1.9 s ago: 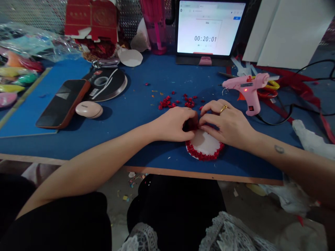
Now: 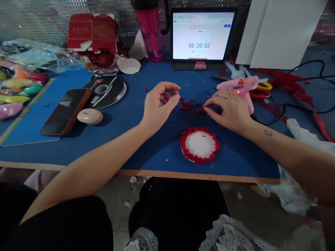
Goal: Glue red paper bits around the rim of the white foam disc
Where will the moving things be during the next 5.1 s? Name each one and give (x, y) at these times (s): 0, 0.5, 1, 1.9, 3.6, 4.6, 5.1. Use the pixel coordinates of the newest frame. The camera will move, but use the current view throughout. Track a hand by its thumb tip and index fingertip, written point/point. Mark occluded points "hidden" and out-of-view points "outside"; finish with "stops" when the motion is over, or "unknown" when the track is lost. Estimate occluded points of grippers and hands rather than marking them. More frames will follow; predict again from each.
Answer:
pink hot glue gun: (240, 89) (240, 89) (240, 89) (240, 89) (240, 89) (244, 104) (242, 104)
small red paper bit: (199, 111) (203, 111) (199, 112) (197, 113) (179, 92) (187, 102) (188, 104)
left hand: (179, 95)/(178, 88) (182, 101)/(184, 99) (198, 113)/(198, 113) (195, 114)/(193, 115) (177, 94)/(176, 96) (185, 103)/(182, 107) (186, 104)/(183, 108)
right hand: (205, 108)/(204, 108) (204, 109)/(204, 111) (201, 113)/(202, 114) (204, 114)/(201, 111) (251, 88)/(248, 87) (227, 121)/(231, 120) (227, 120)/(230, 120)

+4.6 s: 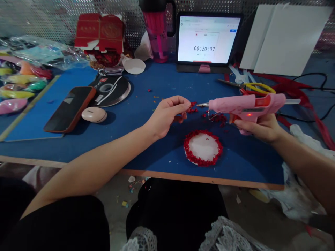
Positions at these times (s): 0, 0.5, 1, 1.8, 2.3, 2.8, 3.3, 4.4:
pink hot glue gun: (249, 109) (247, 109) (248, 109) (248, 109) (248, 109) (247, 96) (240, 93) (239, 94)
small red paper bit: (193, 105) (193, 106) (194, 106) (193, 107) (195, 109) (197, 112) (200, 120) (204, 128)
left hand: (191, 105)/(187, 109) (192, 106)/(188, 110) (192, 107)/(188, 110) (193, 107)/(189, 110) (193, 110)/(190, 112) (198, 113)/(192, 115) (195, 118)/(196, 121) (199, 124)/(201, 127)
right hand: (231, 124)/(236, 124) (232, 124)/(234, 124) (231, 124)/(235, 125) (231, 124)/(236, 125) (232, 125)/(238, 126) (233, 108)/(236, 109) (235, 100)/(241, 98) (207, 126)/(207, 127)

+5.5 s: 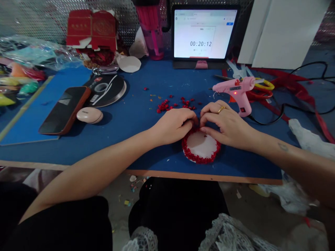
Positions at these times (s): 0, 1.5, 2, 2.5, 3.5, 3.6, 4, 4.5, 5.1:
left hand: (190, 122)/(196, 126) (189, 126)/(197, 130) (190, 132)/(194, 130) stops

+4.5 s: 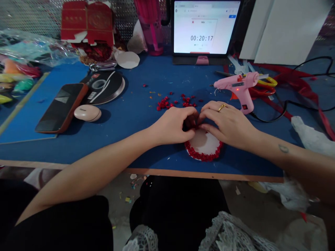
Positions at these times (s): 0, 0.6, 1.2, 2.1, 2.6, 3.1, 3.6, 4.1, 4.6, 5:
small red paper bit: hidden hidden hidden hidden hidden hidden hidden (213, 113) (203, 113) (202, 111)
left hand: (192, 131)/(197, 126) (191, 131)/(198, 126) (191, 131)/(196, 128) (189, 134)/(197, 125) (189, 134)/(197, 125) (191, 135)/(198, 123) (190, 116)/(193, 115) (175, 86)/(174, 88) (182, 94)/(183, 96) (198, 111)/(198, 109)
right hand: (201, 123)/(200, 122) (202, 123)/(201, 124) (202, 123)/(202, 124) (203, 124)/(202, 126) (201, 125)/(202, 126) (203, 128)/(203, 125) (216, 108)/(213, 115) (218, 113)/(216, 112) (205, 116)/(204, 115) (207, 111)/(203, 112)

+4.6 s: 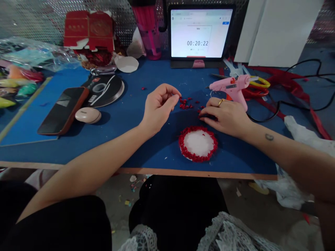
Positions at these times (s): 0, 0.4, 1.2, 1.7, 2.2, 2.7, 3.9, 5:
small red paper bit: (199, 114) (197, 112) (181, 94) (193, 103) (126, 45) (199, 105) (182, 95) (203, 117)
left hand: (178, 96)/(179, 98) (193, 112)/(194, 110) (179, 91)/(178, 95) (193, 102)/(190, 104) (116, 47)/(116, 47) (200, 107)/(198, 108) (184, 93)/(179, 97) (205, 121)/(200, 118)
right hand: (201, 117)/(201, 116) (202, 112)/(199, 113) (204, 110)/(201, 110) (198, 113)/(198, 116) (209, 107)/(208, 110) (198, 119)/(186, 99) (220, 102)/(227, 109) (207, 114)/(208, 120)

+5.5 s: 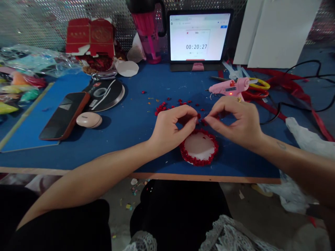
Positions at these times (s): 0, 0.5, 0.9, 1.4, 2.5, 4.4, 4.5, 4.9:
pink hot glue gun: (232, 89) (232, 89) (232, 90) (238, 98) (236, 103) (238, 89) stops
small red paper bit: (198, 120) (186, 110) (189, 114) (189, 115) (188, 114) (193, 123) (196, 125) (201, 128)
left hand: (196, 120)/(198, 123) (182, 111)/(185, 114) (186, 116)/(188, 120) (184, 117)/(188, 120) (184, 117)/(187, 120) (185, 126)/(192, 129) (190, 130)/(193, 132) (198, 143)/(199, 136)

